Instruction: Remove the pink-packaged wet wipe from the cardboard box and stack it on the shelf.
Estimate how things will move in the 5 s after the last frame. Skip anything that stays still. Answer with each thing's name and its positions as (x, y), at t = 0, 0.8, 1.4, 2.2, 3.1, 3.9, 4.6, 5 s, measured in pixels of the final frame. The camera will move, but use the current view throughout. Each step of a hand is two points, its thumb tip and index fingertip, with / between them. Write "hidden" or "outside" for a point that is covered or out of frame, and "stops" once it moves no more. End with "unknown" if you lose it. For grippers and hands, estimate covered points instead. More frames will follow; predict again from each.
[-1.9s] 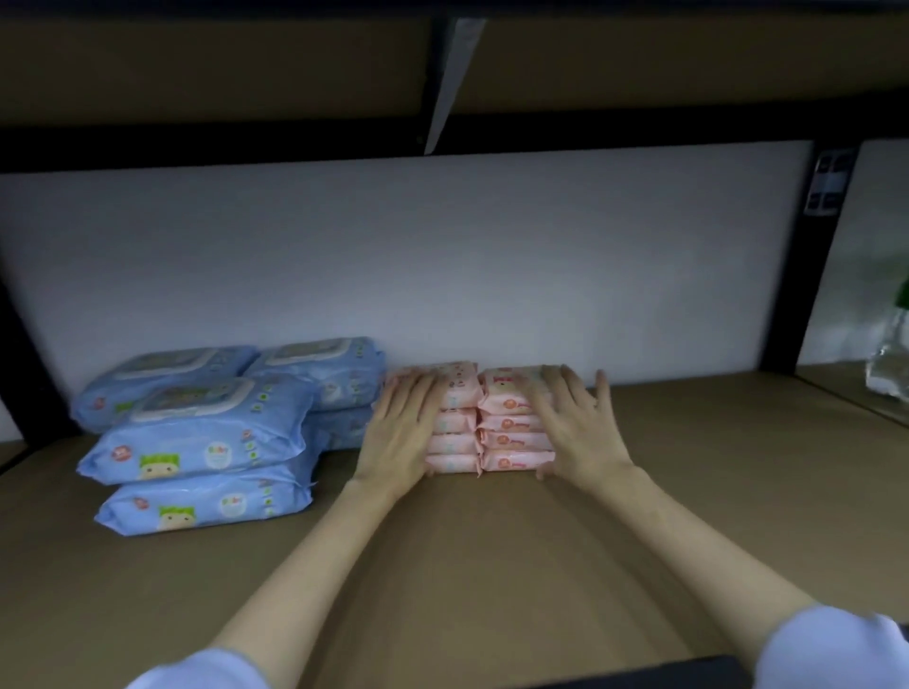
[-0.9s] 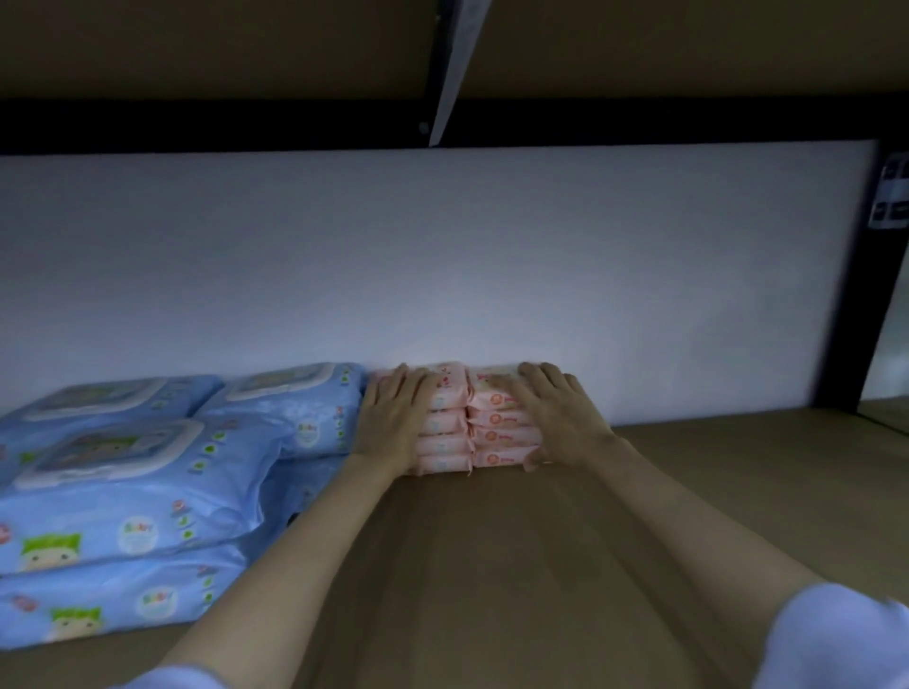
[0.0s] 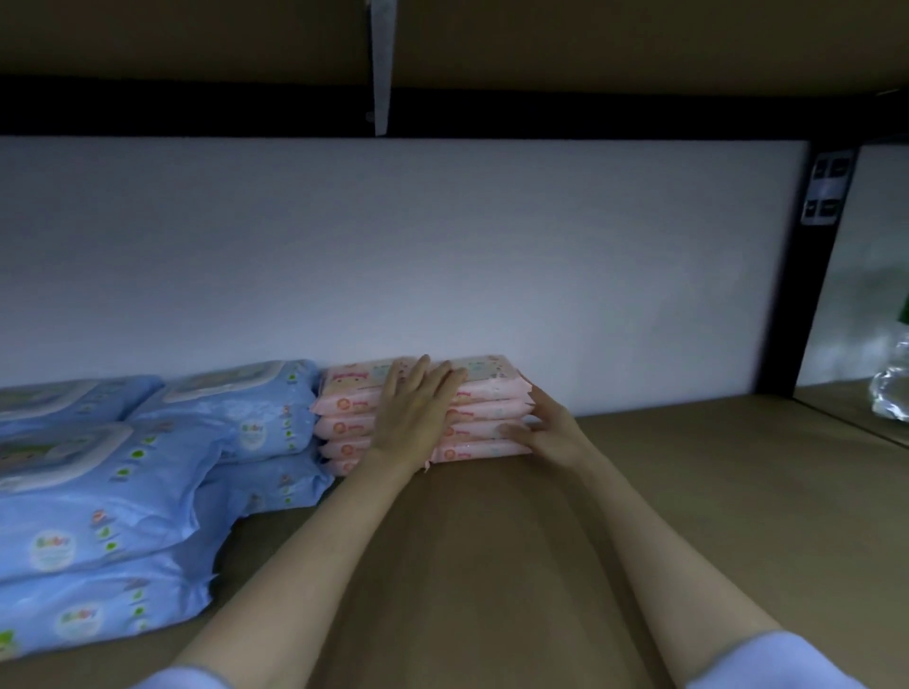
stack of pink wet wipe packs: (366, 433) (385, 428) stops
pink wet wipe pack: (476, 378) (464, 392) stops
left hand: (461, 405)/(462, 357) outside/(365, 631) unknown
right hand: (502, 433)/(513, 383) outside/(483, 626) unknown

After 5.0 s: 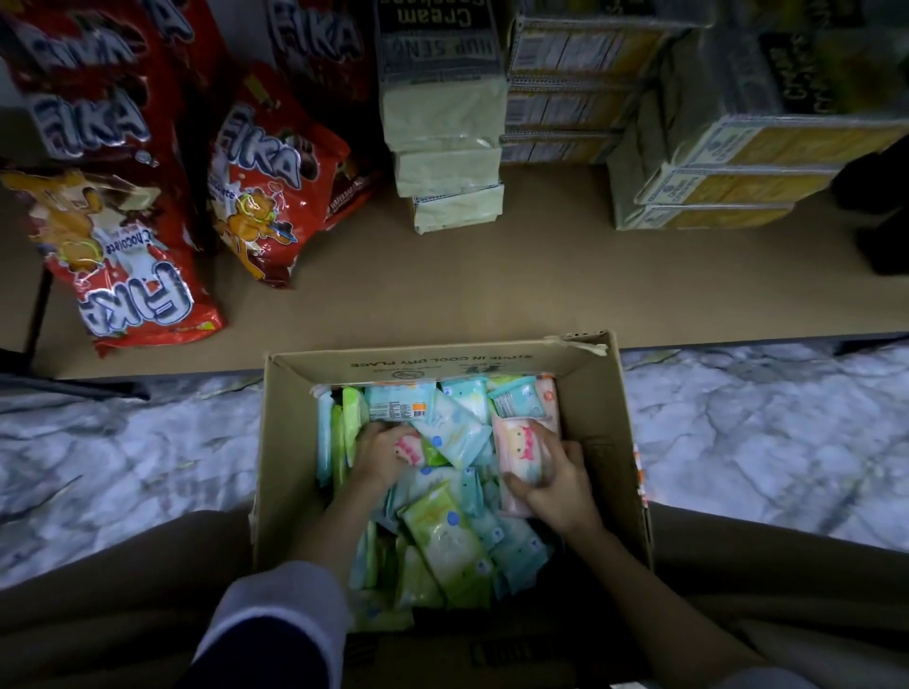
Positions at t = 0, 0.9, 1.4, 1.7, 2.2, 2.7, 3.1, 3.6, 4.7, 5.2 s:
pink wet wipe pack: (408, 450) (383, 443) (204, 325) hidden hidden hidden hidden hidden hidden hidden
pink wet wipe pack: (520, 456) (510, 400) (630, 217) outside outside outside outside outside outside outside
left hand: (409, 459)/(414, 428) (372, 459)/(384, 414) unknown
right hand: (507, 477)/(529, 421) (494, 471)/(508, 385) (763, 483)/(873, 110) unknown

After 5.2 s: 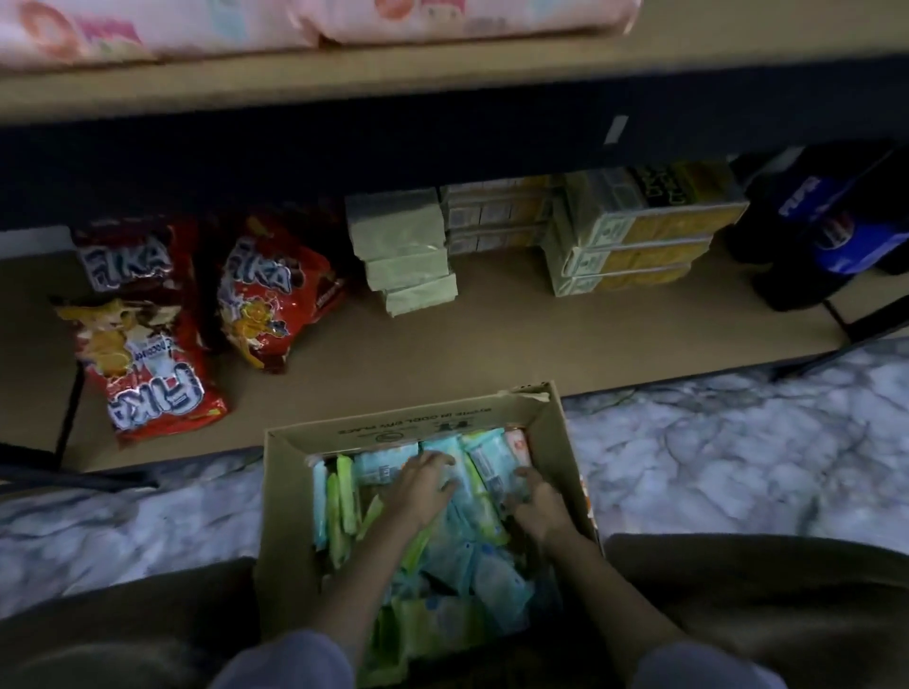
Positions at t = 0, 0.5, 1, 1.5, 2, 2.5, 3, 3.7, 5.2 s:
pink wet wipe pack: hidden hidden hidden hidden hidden hidden hidden (382, 655) (297, 489)
pink wet wipe pack: (518, 449) (518, 449) (509, 460) (494, 468) (508, 475) (503, 477) (497, 493) (502, 484) (608, 421)
left hand: (456, 476)/(453, 457) (468, 516)/(451, 506) (474, 517)/(474, 477) (383, 528)/(393, 508) (398, 580)/(377, 581) (416, 586)/(403, 572) (414, 630)/(406, 584) (391, 624)/(400, 613) (277, 447)/(313, 411)
right hand: (506, 498)/(513, 474) (485, 543)/(510, 498) (502, 498)/(502, 471) (490, 497)/(508, 453) (507, 489)/(499, 433) (506, 491)/(495, 429) (501, 513)/(490, 450) (510, 503)/(498, 444) (656, 404)/(620, 341)

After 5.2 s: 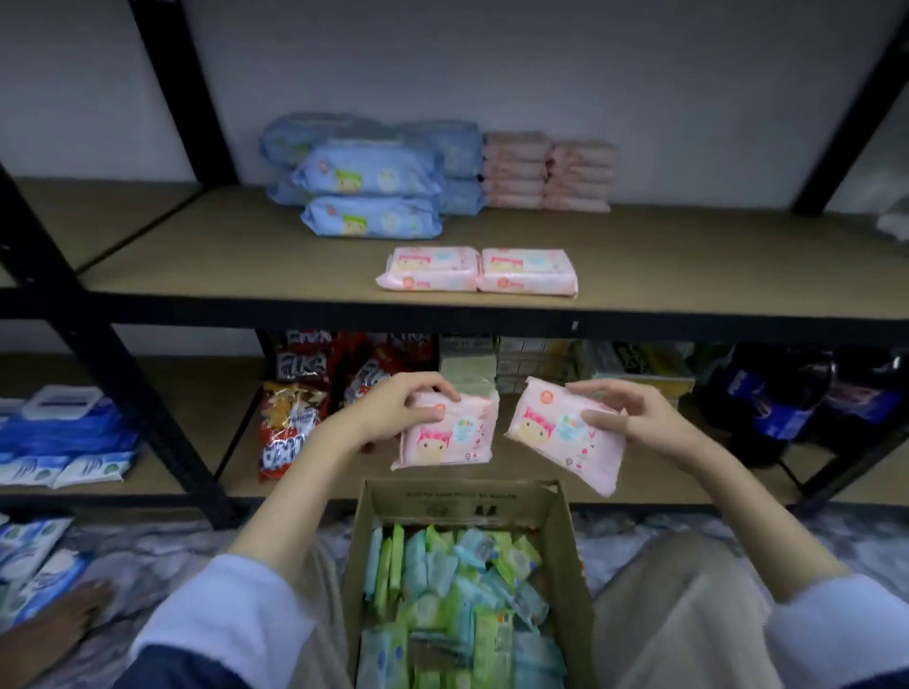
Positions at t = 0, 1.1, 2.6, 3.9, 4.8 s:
pink wet wipe pack: (429, 269) (429, 269) (434, 272) (517, 222) (513, 223)
pink wet wipe pack: (527, 271) (527, 271) (523, 276) (580, 225) (583, 226)
pink wet wipe pack: (447, 429) (438, 249) (433, 247) (515, 200) (512, 207)
pink wet wipe pack: (570, 433) (547, 256) (525, 249) (583, 202) (585, 209)
left hand: (445, 411)/(460, 400) (434, 243)/(435, 223) (447, 273)/(435, 213) (509, 222)/(509, 191) (527, 151)/(526, 122)
right hand: (582, 415)/(568, 390) (551, 248)/(539, 232) (511, 281)/(528, 217) (583, 229)/(591, 191) (591, 158)/(607, 133)

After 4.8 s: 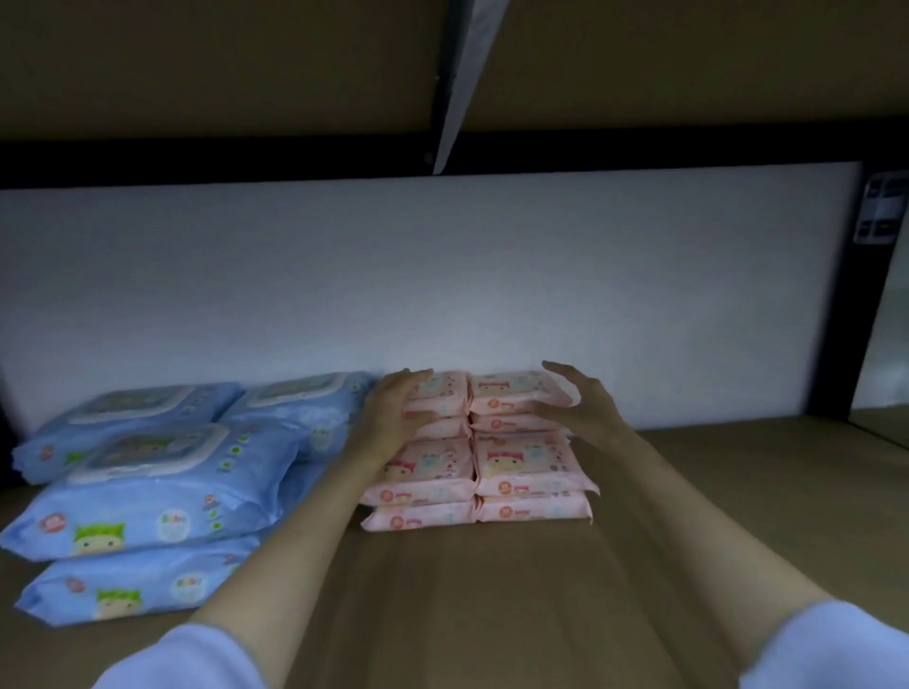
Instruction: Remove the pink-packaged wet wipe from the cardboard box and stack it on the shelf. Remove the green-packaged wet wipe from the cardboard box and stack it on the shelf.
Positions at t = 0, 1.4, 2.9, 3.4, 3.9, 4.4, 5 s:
pink wet wipe pack: (429, 393) (426, 443) (417, 448) stops
pink wet wipe pack: (521, 391) (522, 441) (530, 441) stops
left hand: (432, 408)/(428, 368) (458, 463)/(444, 411) (407, 612)/(405, 536) outside outside outside outside
right hand: (524, 404)/(541, 364) (532, 442)/(538, 407) (495, 603)/(511, 530) outside outside outside outside

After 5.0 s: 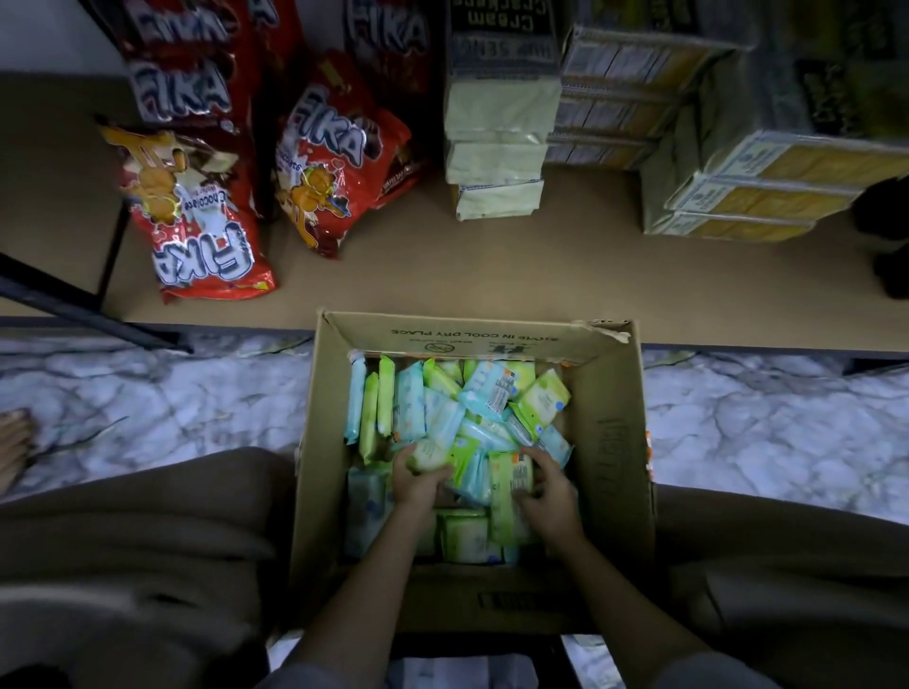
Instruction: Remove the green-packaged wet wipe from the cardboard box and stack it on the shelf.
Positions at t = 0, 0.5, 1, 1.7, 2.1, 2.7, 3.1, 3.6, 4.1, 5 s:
green wet wipe pack: (438, 457) (447, 421) outside outside outside outside outside outside outside outside
green wet wipe pack: (511, 497) (538, 424) (893, 88) outside outside outside outside outside outside outside
left hand: (453, 473)/(424, 446) (446, 467)/(442, 395) unknown
right hand: (518, 497)/(518, 453) (554, 430)/(545, 382) unknown

